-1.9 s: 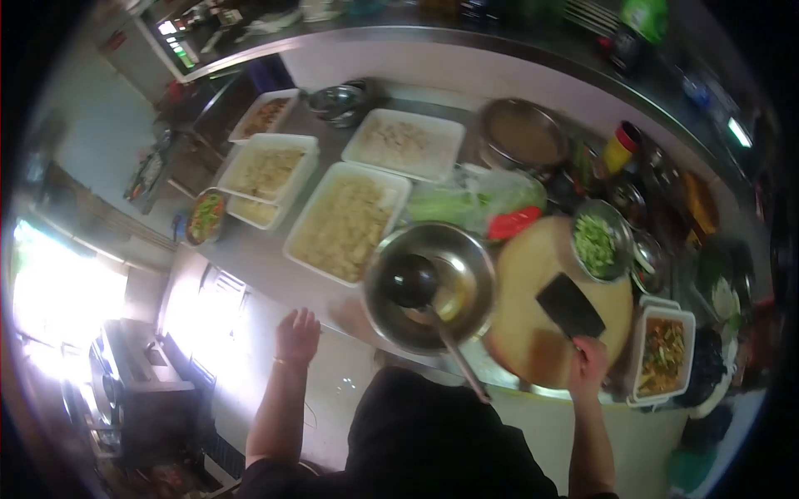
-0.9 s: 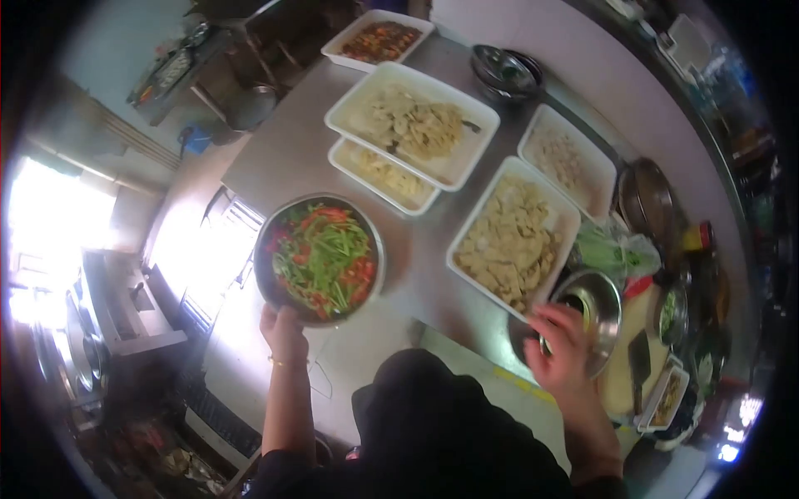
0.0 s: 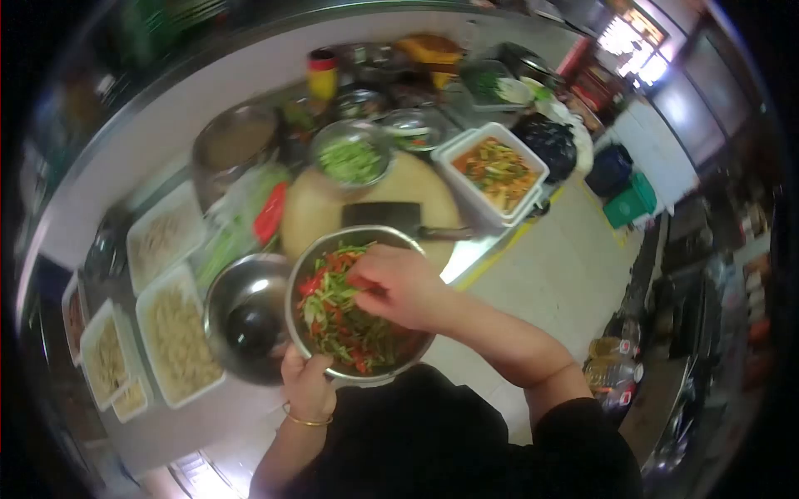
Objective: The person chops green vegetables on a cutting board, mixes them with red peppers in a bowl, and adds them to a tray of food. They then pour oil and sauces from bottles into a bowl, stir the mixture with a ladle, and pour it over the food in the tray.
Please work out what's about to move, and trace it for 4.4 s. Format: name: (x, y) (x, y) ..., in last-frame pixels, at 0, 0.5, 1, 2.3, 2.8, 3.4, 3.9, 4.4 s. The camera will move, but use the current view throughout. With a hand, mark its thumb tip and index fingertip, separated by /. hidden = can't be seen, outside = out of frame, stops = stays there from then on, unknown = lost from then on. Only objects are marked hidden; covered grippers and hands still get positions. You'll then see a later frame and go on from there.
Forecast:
steel bowl of sliced green and red peppers: (361, 303) (516, 187) (464, 198) (514, 162) (402, 178) (157, 436) (140, 461) (122, 445)
handful of sliced peppers: (358, 282) (498, 150) (495, 158) (493, 167) (493, 167) hidden hidden hidden
left hand: (330, 361)/(322, 333) (435, 286)/(420, 256) (398, 311)/(376, 288) (447, 260)/(437, 237) (354, 288)/(341, 273) (213, 466)/(203, 466) (174, 473)/(173, 472) (154, 471)/(159, 467)
right hand: (356, 296)/(356, 281) (506, 152)/(506, 147) (507, 154)/(504, 146) (514, 164)/(510, 154) (517, 149)/(517, 145) (413, 219)/(403, 212) (334, 349)/(311, 321) (336, 343)/(318, 326)

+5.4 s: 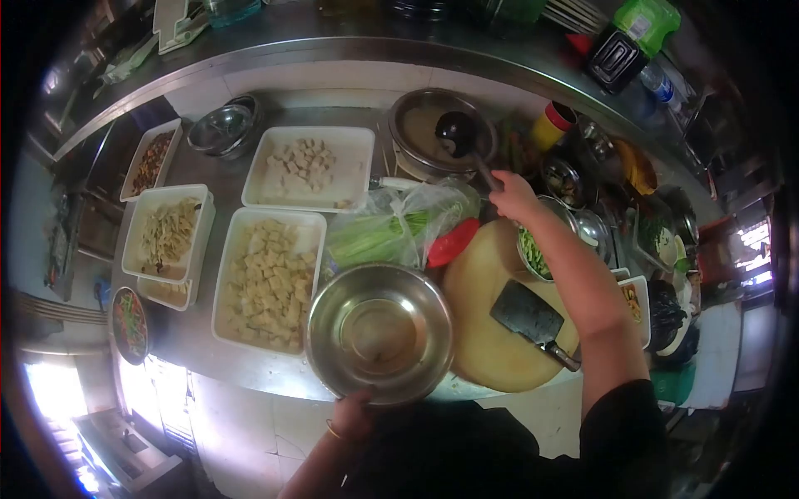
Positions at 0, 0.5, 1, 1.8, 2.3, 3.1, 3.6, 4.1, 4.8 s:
large steel mixing bowl: (380, 333) (374, 294) (376, 220) (496, 319) (582, 472) outside stops
metal ladle: (456, 133) (450, 143) (438, 148) (498, 299) (597, 487) outside outside outside outside
left hand: (381, 408)/(375, 394) (358, 368)/(361, 351) (370, 276)/(380, 256) (446, 391)/(451, 373) (556, 492)/(559, 488) outside unknown
right hand: (492, 195)/(492, 176) (490, 188)/(486, 178) (532, 241)/(516, 215) (536, 437)/(545, 412) outside outside unknown

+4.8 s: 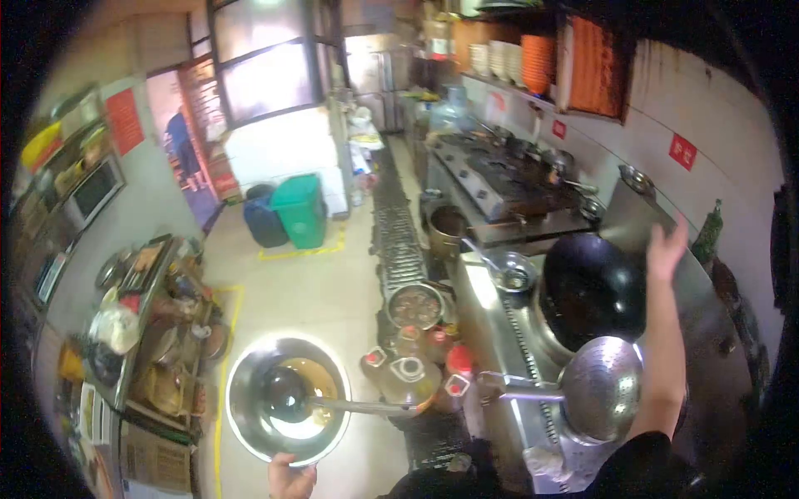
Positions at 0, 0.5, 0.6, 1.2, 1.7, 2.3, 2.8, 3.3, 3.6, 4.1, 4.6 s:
large steel mixing bowl: (288, 399) (164, 498) outside hidden hidden hidden hidden hidden hidden hidden hidden
metal ladle: (286, 394) (139, 498) outside hidden hidden hidden hidden hidden hidden hidden hidden
left hand: (287, 458)/(292, 440) outside outside unknown
right hand: (660, 233)/(679, 218) outside/(168, 484) outside/(164, 494) unknown

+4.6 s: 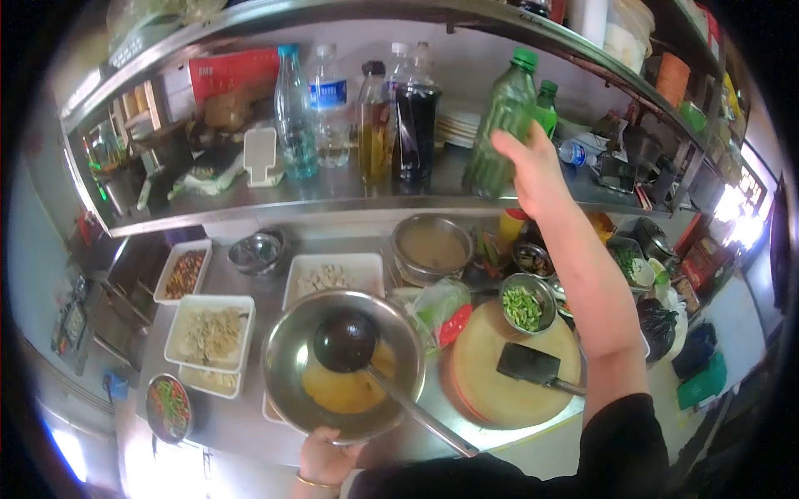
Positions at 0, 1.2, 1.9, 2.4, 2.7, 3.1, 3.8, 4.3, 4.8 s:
large steel mixing bowl: (343, 366) (344, 372) (379, 360) (382, 349) (336, 371) (293, 384) (286, 373) (299, 379) (301, 383)
metal ladle: (345, 341) (343, 351) (381, 340) (386, 324) (335, 345) (288, 358) (283, 350) (296, 358) (297, 364)
green plastic bottle: (502, 125) (466, 120) stops
dark sauce bottle with green label: (544, 115) (431, 334) (479, 339) (539, 216) (531, 133) stops
clear bottle of amber oil: (373, 127) (373, 127) (373, 127) (373, 127) (373, 127) (373, 127) (354, 205) (389, 329) (391, 320)
left hand: (330, 430)/(343, 408) (346, 427)/(354, 410) (376, 413)/(384, 397) (370, 414)/(384, 392) (333, 436)/(343, 408) (302, 452)/(308, 426) (291, 432)/(303, 413) (304, 433)/(318, 415) (309, 437)/(319, 419)
right hand: (491, 143)/(499, 122) (454, 316)/(437, 306) (498, 340)/(485, 326) (534, 228)/(535, 199) (520, 133)/(553, 121) (334, 151)/(384, 106) (346, 234)/(346, 196) (407, 353)/(397, 313) (418, 341)/(403, 304)

